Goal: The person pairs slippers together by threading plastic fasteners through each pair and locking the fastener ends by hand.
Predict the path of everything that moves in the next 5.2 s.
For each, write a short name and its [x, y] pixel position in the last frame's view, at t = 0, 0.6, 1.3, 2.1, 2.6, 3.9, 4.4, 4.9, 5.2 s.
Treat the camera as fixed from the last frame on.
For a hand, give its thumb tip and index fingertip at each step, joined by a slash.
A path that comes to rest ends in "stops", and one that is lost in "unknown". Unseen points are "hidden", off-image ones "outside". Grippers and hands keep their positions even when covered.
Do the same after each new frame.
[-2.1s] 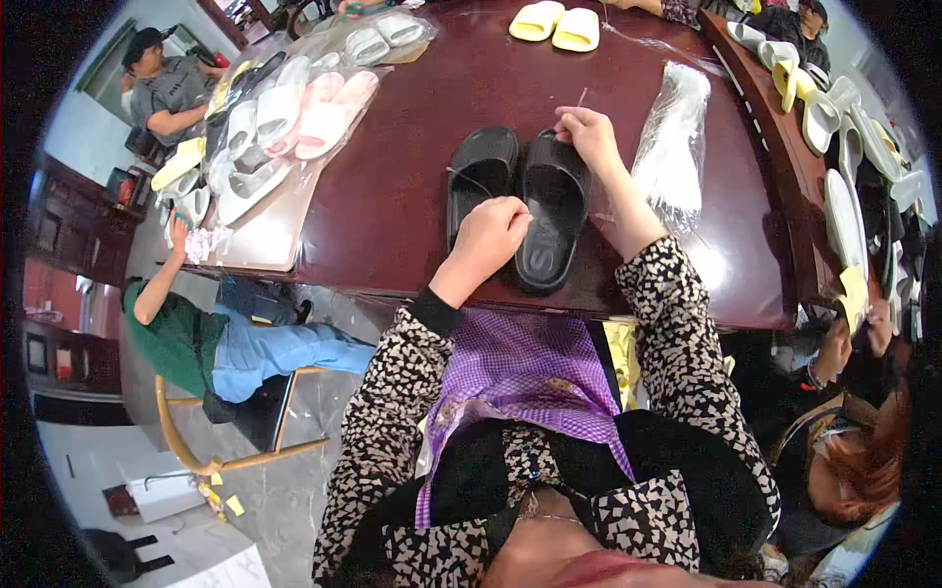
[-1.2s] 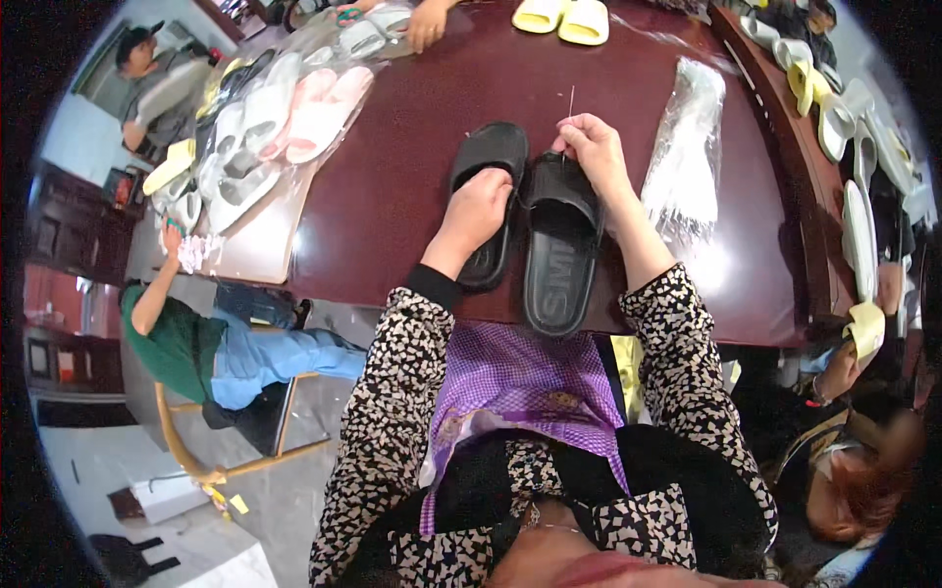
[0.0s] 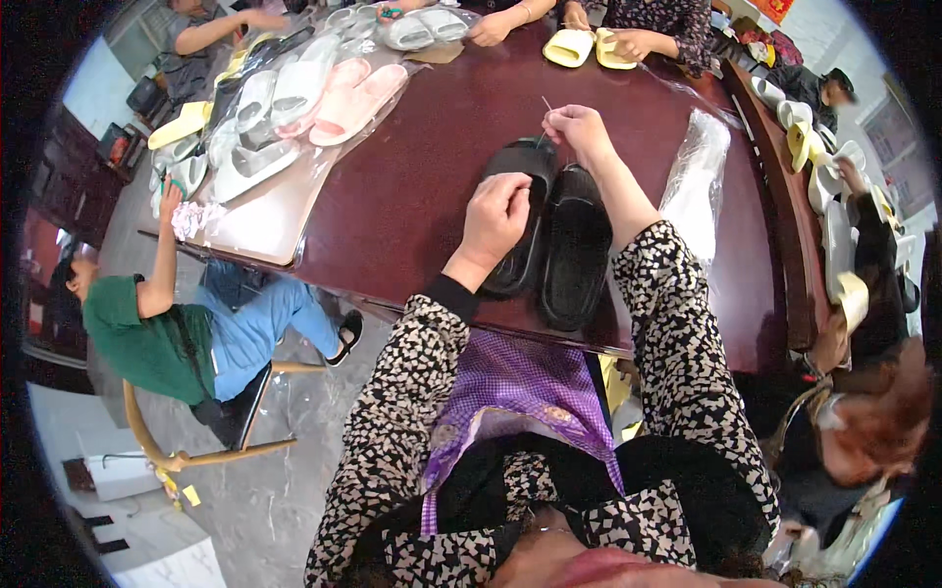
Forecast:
thin plastic fastener: [548, 109] [543, 129] [538, 151] [538, 155] [542, 156] [543, 167] [543, 170] [540, 176] [539, 163]
left hand: [524, 190]/[524, 180] [525, 152]/[528, 150] [529, 152]/[533, 150] [530, 156]/[527, 154] [530, 156]/[530, 153] [532, 165]/[536, 164] [532, 171]/[536, 170] [525, 177]/[528, 176] [517, 166]/[522, 161]
right hand: [547, 117]/[544, 121] [548, 132]/[542, 132] [549, 169]/[544, 168] [548, 174]/[548, 179] [550, 174]/[550, 178] [553, 177]/[554, 180] [551, 183]/[552, 185] [544, 182]/[546, 186] [544, 175]/[546, 177]

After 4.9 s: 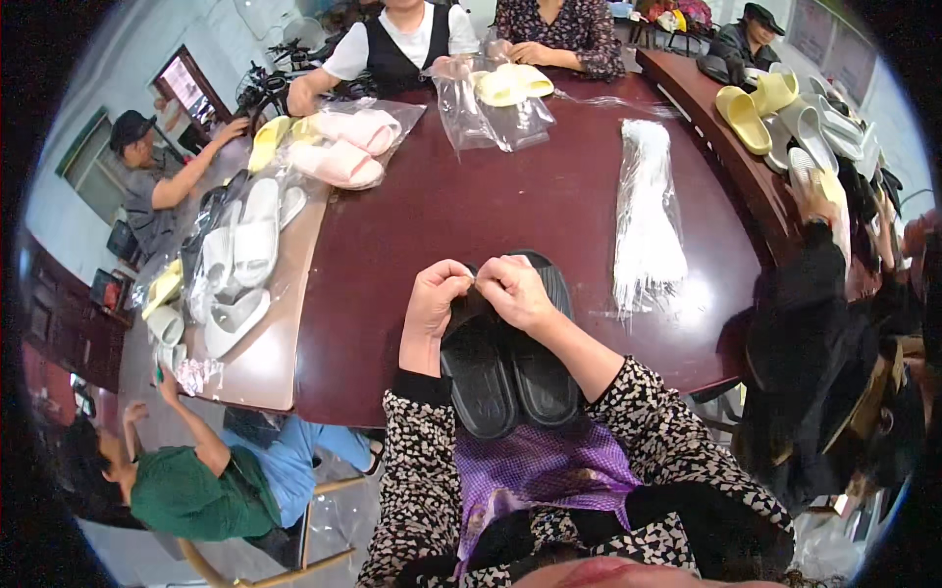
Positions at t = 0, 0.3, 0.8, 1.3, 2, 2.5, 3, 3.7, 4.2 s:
black slipper: [477, 357] [477, 357] [477, 357] [467, 337] [790, 136] hidden hidden hidden hidden
black slipper: [540, 348] [540, 348] [540, 348] [534, 325] [831, 146] hidden hidden hidden hidden
thin plastic fastener: hidden hidden hidden hidden hidden hidden [639, 313] [645, 361] [613, 329]
left hand: [465, 279]/[467, 277] [453, 271]/[457, 265] [398, 262]/[399, 253] [378, 264]/[381, 256] [372, 266]/[375, 265] [381, 263]/[384, 258] [386, 259]/[390, 252] [634, 354]/[644, 346] [606, 347]/[611, 349]
right hand: [482, 281]/[486, 283] [480, 274]/[482, 274] [535, 309]/[533, 297] [491, 314]/[512, 311] [795, 72]/[787, 85] [647, 291]/[656, 290] [643, 319]/[650, 324] [639, 386]/[647, 400] [654, 278]/[660, 246]

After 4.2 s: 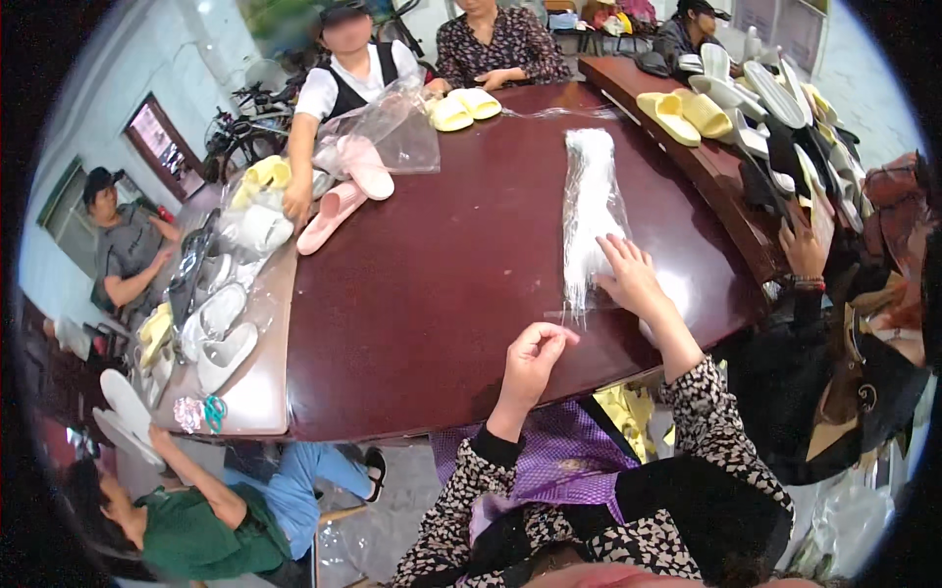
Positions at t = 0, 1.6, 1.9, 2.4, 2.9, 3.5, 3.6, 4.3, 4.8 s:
thin plastic fastener: [564, 320] [434, 399] [438, 362] [455, 244] [429, 274] [439, 257] [441, 246] [477, 264] [544, 226]
off-white slipper: hidden [298, 264] [298, 264] [298, 264] [304, 259] [308, 254] [293, 254] [324, 207] [462, 214]
off-white slipper: hidden [316, 212] [316, 212] [316, 212] [316, 212] [316, 212] [316, 212] [394, 306] [427, 248]
left hand: [559, 338]/[564, 339] [394, 434]/[397, 428] [385, 425]/[384, 417] [381, 371]/[381, 363] [310, 269]/[317, 273] [299, 251]/[298, 250] [289, 255]/[287, 254] [298, 216]/[297, 203] [466, 230]/[457, 222]
right hand: [601, 272]/[603, 242] [464, 390]/[457, 388] [467, 328]/[462, 333] [476, 273]/[468, 278] [471, 288]/[466, 292] [479, 278]/[472, 282] [479, 274]/[472, 278] [490, 254]/[480, 252] [509, 240]/[498, 238]

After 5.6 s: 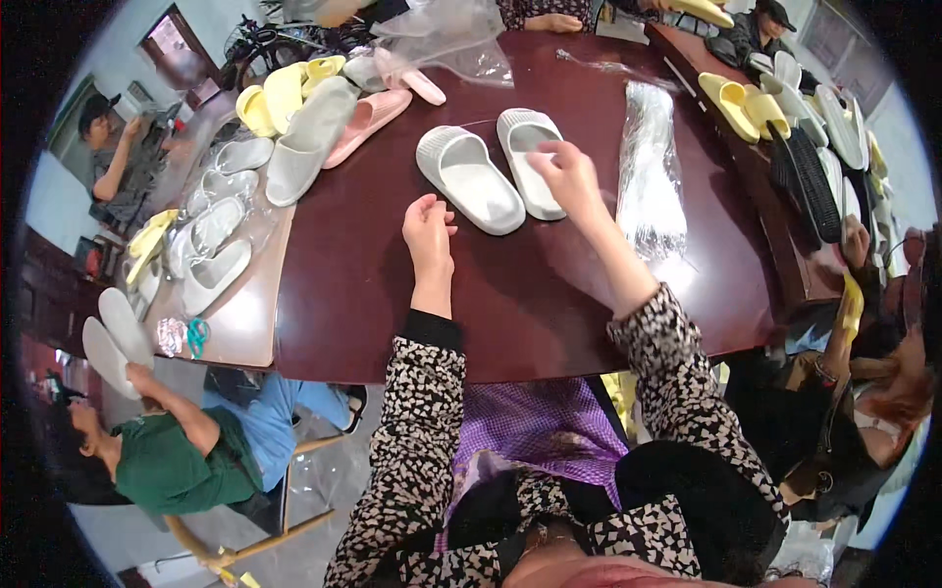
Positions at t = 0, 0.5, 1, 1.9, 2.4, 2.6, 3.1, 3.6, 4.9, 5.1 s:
thin plastic fastener: hidden hidden hidden hidden [534, 188] [477, 243] [508, 225] hidden [538, 157] [532, 150]
off-white slipper: [533, 162] [541, 156] [528, 162] [786, 107] hidden hidden hidden hidden hidden hidden
light gray ribbed slipper: hidden hidden hidden hidden hidden hidden hidden [297, 292] [431, 251] [478, 250]
left hand: [441, 201]/[437, 194] [440, 205]/[435, 195] [432, 207]/[429, 198] [437, 205]/[437, 193] [449, 195]/[454, 189] [446, 195]/[451, 190] [410, 222]/[411, 215] [344, 328]/[335, 320] [399, 223]/[394, 217] [441, 232]/[430, 231]
right hand: [532, 156]/[545, 149] [487, 151]/[503, 151] [493, 152]/[498, 154] [773, 75]/[781, 70] [495, 233]/[477, 227] [505, 226]/[490, 221] [537, 199]/[523, 194] [553, 184]/[540, 174] [542, 186]/[524, 182] [539, 186]/[520, 182]

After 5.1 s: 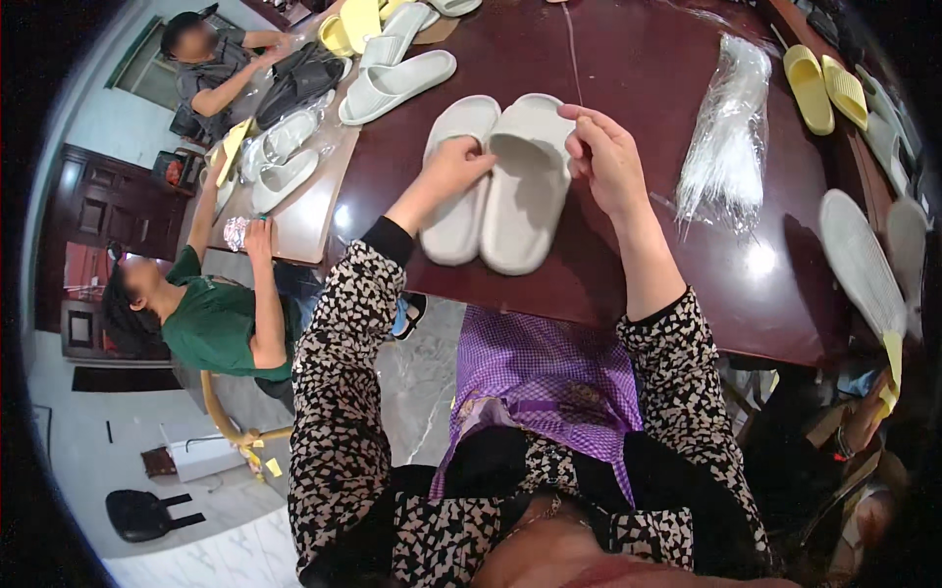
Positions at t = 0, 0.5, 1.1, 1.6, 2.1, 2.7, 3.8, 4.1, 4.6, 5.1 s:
thin plastic fastener: [575, 81] [581, 83] [566, 80] [559, 285] [550, 173] [580, 100] [473, 110] [496, 104] [487, 101] [523, 66]
light gray ribbed slipper: [527, 184] [561, 182] stops
light gray ribbed slipper: [458, 181] [458, 181] [458, 181] [458, 181] [458, 181] [458, 181] [491, 194] [490, 194] [486, 193] [477, 195]
left hand: [488, 159]/[479, 158] [533, 174]/[536, 174] [519, 230]/[517, 220] [521, 280]/[521, 273] [513, 199]/[512, 196] [509, 168]/[510, 167] [510, 173]/[514, 161] [509, 171]/[512, 162] [510, 170]/[513, 164] [506, 170]/[507, 154]
right hand: [581, 120]/[563, 114] [584, 120]/[566, 113] [583, 132]/[560, 128] [594, 236]/[578, 242] [574, 152]/[570, 166] [600, 90]/[610, 98] [490, 110]/[494, 111] [511, 100]/[512, 97] [508, 101]/[510, 101] [543, 74]/[545, 74]

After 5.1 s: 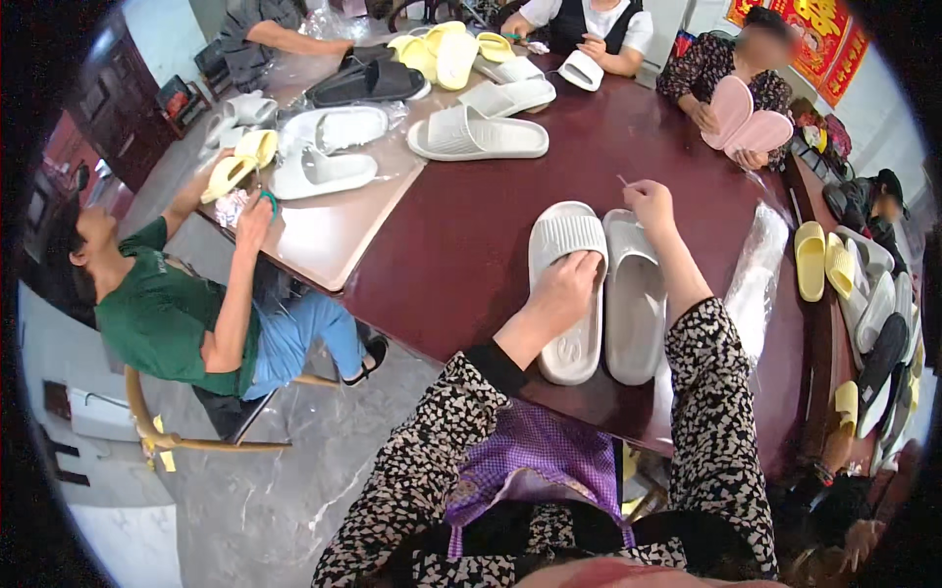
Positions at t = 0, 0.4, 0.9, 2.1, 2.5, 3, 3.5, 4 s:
thin plastic fastener: [624, 182] [634, 197] [629, 240] [618, 246] [619, 245] [620, 248] [620, 251] [622, 232]
light gray ribbed slipper: [568, 293] [581, 318] stops
left hand: [588, 275]/[595, 261] [601, 234]/[605, 220] [615, 240]/[616, 239] [612, 238]/[616, 242] [610, 236]/[615, 243] [615, 243]/[617, 248] [616, 251]/[617, 255] [572, 201]/[577, 191]
right hand: [623, 191]/[622, 190] [634, 205]/[629, 205] [641, 239]/[636, 238] [626, 254]/[621, 247] [625, 255]/[621, 249] [625, 256]/[620, 253] [621, 257]/[620, 256] [664, 275]/[663, 266]

